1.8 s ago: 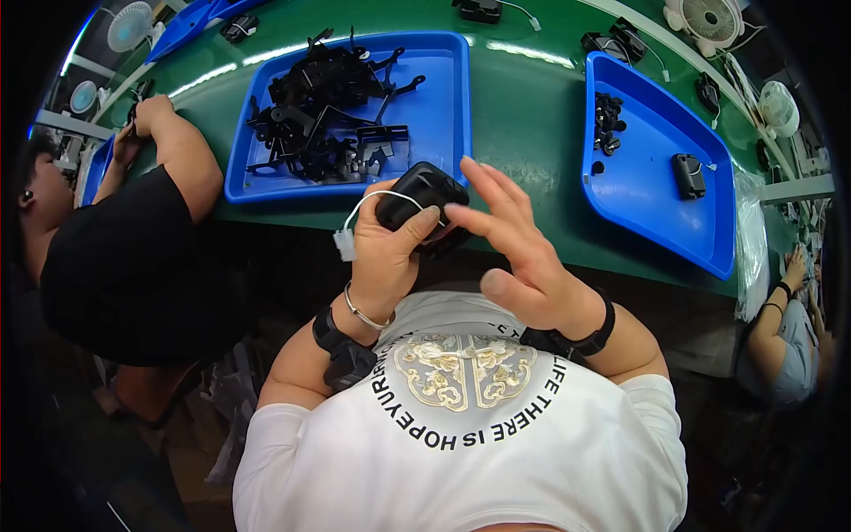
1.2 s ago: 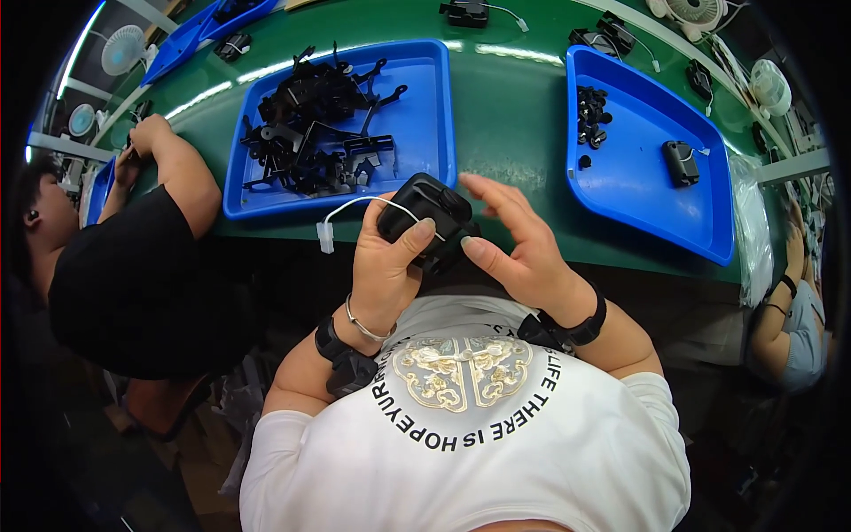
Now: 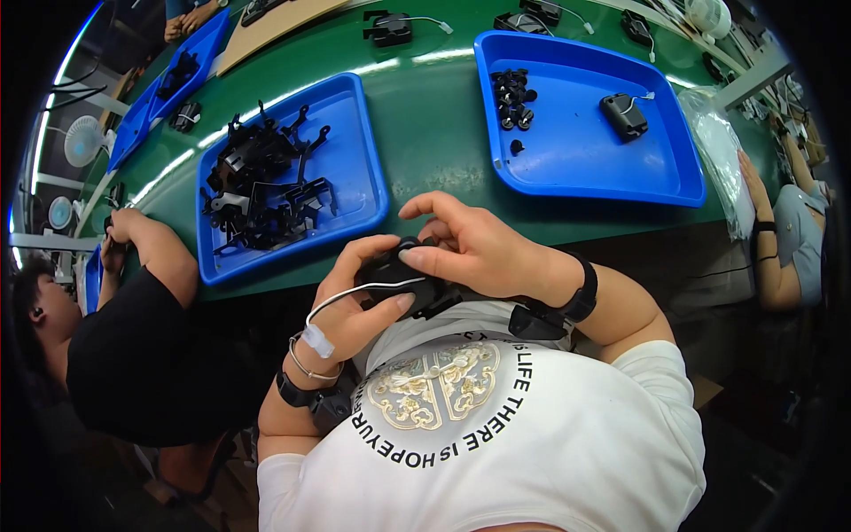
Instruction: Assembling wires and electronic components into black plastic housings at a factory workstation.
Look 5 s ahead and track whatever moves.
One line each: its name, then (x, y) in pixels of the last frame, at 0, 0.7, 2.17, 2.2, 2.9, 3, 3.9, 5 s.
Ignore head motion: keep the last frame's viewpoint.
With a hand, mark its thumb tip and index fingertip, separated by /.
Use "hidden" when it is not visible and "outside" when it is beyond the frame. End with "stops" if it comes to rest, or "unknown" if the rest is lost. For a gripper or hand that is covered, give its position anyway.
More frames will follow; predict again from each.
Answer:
black housing with bracket and white wire: (403, 277) (418, 297) (381, 260) (379, 261) (384, 261) (386, 263) (375, 248) (349, 240)
small black thumb screw: hidden hidden (420, 248) (420, 249) (421, 249) (431, 247) (406, 233) (368, 221)
left hand: (406, 301)/(392, 242) (410, 292)/(403, 253) (379, 263)/(365, 231) (376, 261)/(362, 230) (382, 263)/(368, 232) (389, 266)/(372, 232) (389, 263)/(359, 229) (368, 250)/(340, 228)
right hand: (415, 263)/(406, 224) (527, 147)/(506, 130) (424, 256)/(440, 253) (425, 252)/(439, 251) (421, 244)/(426, 228) (419, 253)/(423, 228) (420, 269)/(403, 215) (402, 287)/(374, 216)

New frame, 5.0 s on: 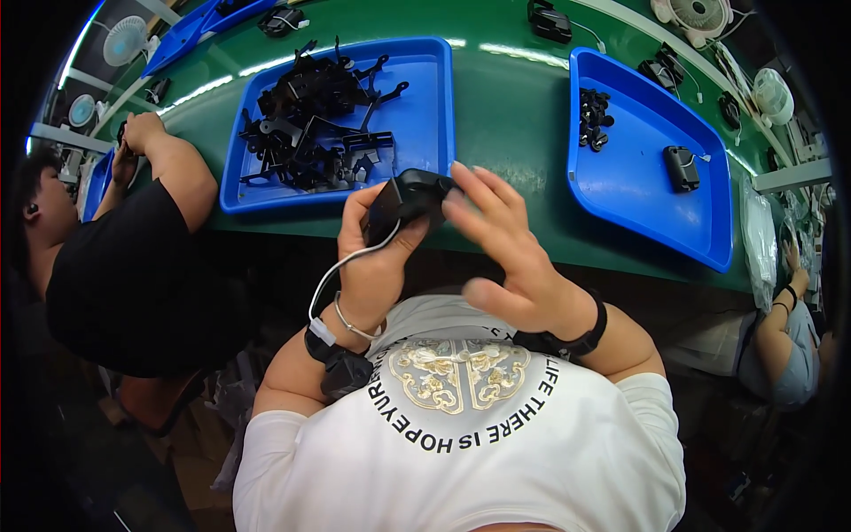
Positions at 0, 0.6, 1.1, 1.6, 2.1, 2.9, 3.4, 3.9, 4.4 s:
black housing with bracket and white wire: (408, 203) (412, 208) (405, 203) (412, 199) (417, 198) (458, 211) (467, 207) (468, 211) (456, 217)
small black thumb screw: (448, 190) (453, 197) (442, 186) (452, 180) (456, 180) (499, 200) (507, 196) hidden hidden
left hand: (426, 220)/(401, 188) (424, 219)/(397, 188) (427, 218)/(400, 187) (431, 214)/(404, 184) (435, 213)/(409, 183) (413, 197)/(431, 177) (420, 201)/(436, 177) (417, 199)/(436, 188) (413, 211)/(427, 193)
right hand: (463, 268)/(455, 187) (476, 266)/(453, 191) (480, 244)/(464, 171) (480, 256)/(451, 190) (480, 254)/(461, 185) (501, 222)/(489, 176) (510, 217)/(500, 174) (510, 210)/(494, 175) (498, 218)/(487, 182)

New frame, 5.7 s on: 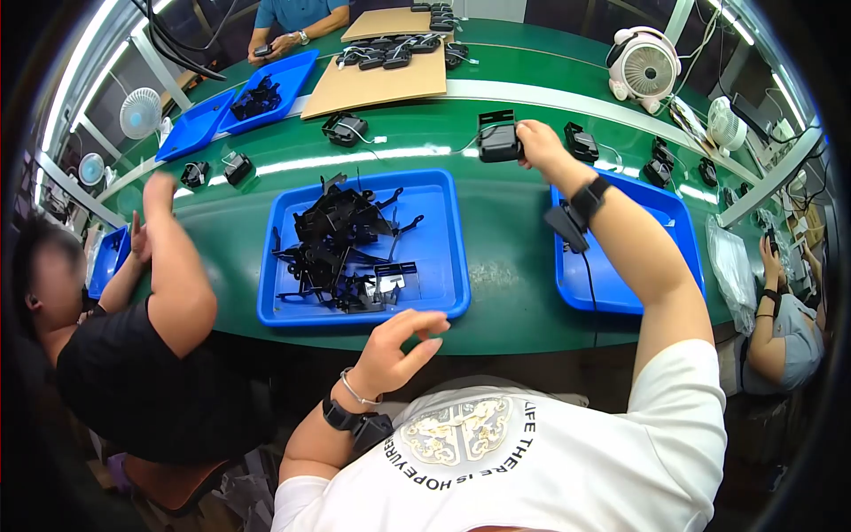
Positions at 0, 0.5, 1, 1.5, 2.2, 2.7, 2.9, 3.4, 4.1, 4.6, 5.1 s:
black housing with bracket and white wire: (500, 140) (545, 138) (563, 143) stops
black housing with white wire: (456, 55) (456, 55) (456, 55) (456, 55) (443, 59) (447, 70) (456, 73) (458, 77) (385, 282) (351, 371) (338, 366)
left hand: (431, 340)/(438, 312) (415, 366)/(424, 354) (290, 217)/(287, 223) (394, 378)/(401, 376) (385, 376)/(393, 373) (374, 377)/(383, 372) (373, 378)/(382, 372) (372, 372)/(380, 368) (375, 332)/(390, 282) (343, 367)/(371, 340) (345, 364)/(348, 340)
right hand: (516, 126)/(509, 134) (563, 137)/(563, 148) (534, 43)/(548, 52) (460, 52)/(463, 46) (454, 67)/(460, 70) (458, 69)/(472, 73) (480, 75)/(493, 74) (458, 88)/(470, 71) (430, 297)/(381, 244) (396, 285)/(392, 256) (398, 254)/(394, 242)

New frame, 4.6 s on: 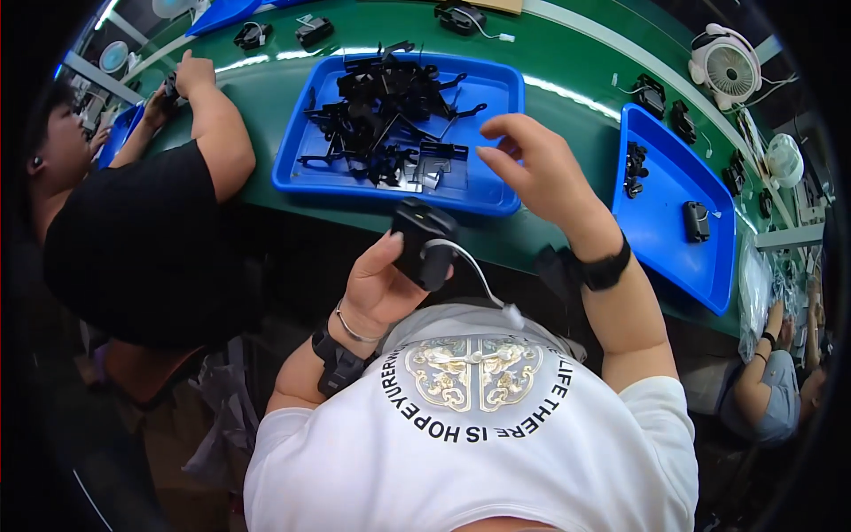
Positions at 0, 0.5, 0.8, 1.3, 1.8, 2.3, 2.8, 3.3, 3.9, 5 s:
black housing with white wire: (424, 245) (402, 239) (415, 233) (439, 229) (439, 228) (438, 234) (437, 208) (424, 173) (466, 239) (482, 240)
black U-shaped metal bracket: hidden (458, 122) (575, 130) (524, 262) (502, 255) (496, 261) (478, 237) (431, 216) (458, 272) (482, 282)
small black thumb screw: hidden hidden hidden hidden hidden hidden hidden hidden (617, 173) (517, 247)
left hand: (404, 243)/(440, 218) (401, 242)/(407, 216) (416, 231)/(420, 207) (442, 235)/(438, 200) (449, 249)/(431, 203) (446, 234)/(432, 208) (430, 207)/(432, 196) (414, 181)/(398, 162) (457, 245)/(452, 208) (486, 246)/(475, 214)
right hand: (484, 162)/(485, 131) (480, 136)/(478, 123) (559, 145)/(562, 129) (539, 294)/(543, 264) (497, 274)/(506, 257) (492, 278)/(498, 256) (475, 249)/(481, 202) (450, 236)/(455, 200) (625, 184)/(623, 168) (521, 256)/(523, 236)

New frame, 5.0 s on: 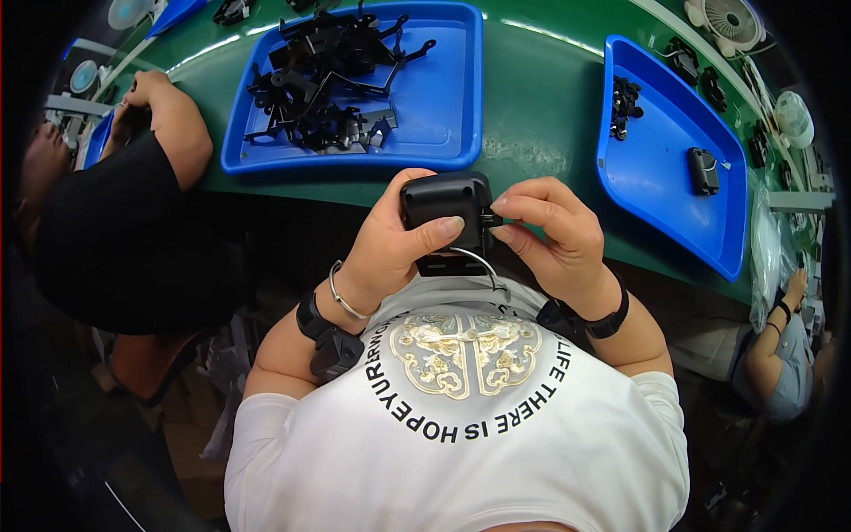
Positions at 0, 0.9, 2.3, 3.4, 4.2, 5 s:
black housing with white wire: (444, 215) (456, 207) (427, 184) (426, 175) (412, 170) (417, 181)
black U-shaped metal bracket: (453, 263) (467, 253) (465, 194) (458, 209) (454, 173) (454, 183)
small black thumb screw: (493, 219) (504, 210) (475, 176) (482, 167) (460, 162) (465, 172)
left hand: (454, 221)/(442, 179) (469, 221)/(448, 172) (449, 210)/(417, 163) (427, 186)/(392, 149) (436, 188)/(397, 153) (439, 196)/(399, 165)
right hand: (500, 230)/(499, 206) (507, 210)/(510, 187) (502, 209)/(479, 175) (493, 251)/(470, 182) (486, 239)/(459, 169) (486, 230)/(460, 161)

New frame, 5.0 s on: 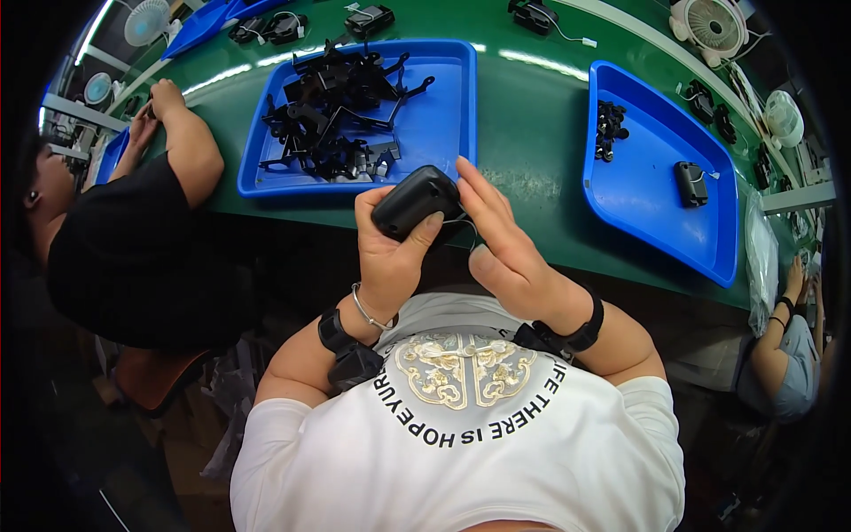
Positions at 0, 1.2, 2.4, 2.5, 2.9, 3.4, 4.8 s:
black housing with white wire: (416, 205) (427, 267) (441, 240) (441, 238) (446, 241) (450, 239) (437, 233)
black U-shaped metal bracket: (449, 206) (405, 233) (439, 209) (438, 208) (444, 209) (448, 209) (439, 207)
small black thumb screw: hidden (609, 149) (487, 238) (486, 237) (488, 244) (495, 246) (476, 238)
left hand: (436, 219)/(401, 191) (420, 292)/(440, 241) (445, 242)/(448, 212) (445, 243)/(447, 213) (451, 246)/(452, 216) (458, 251)/(453, 212) (444, 252)/(446, 209)
right hand: (477, 245)/(454, 185) (612, 155)/(614, 147) (493, 249)/(494, 229) (492, 251)/(494, 228) (490, 254)/(495, 236) (488, 241)/(499, 239) (480, 241)/(493, 236)

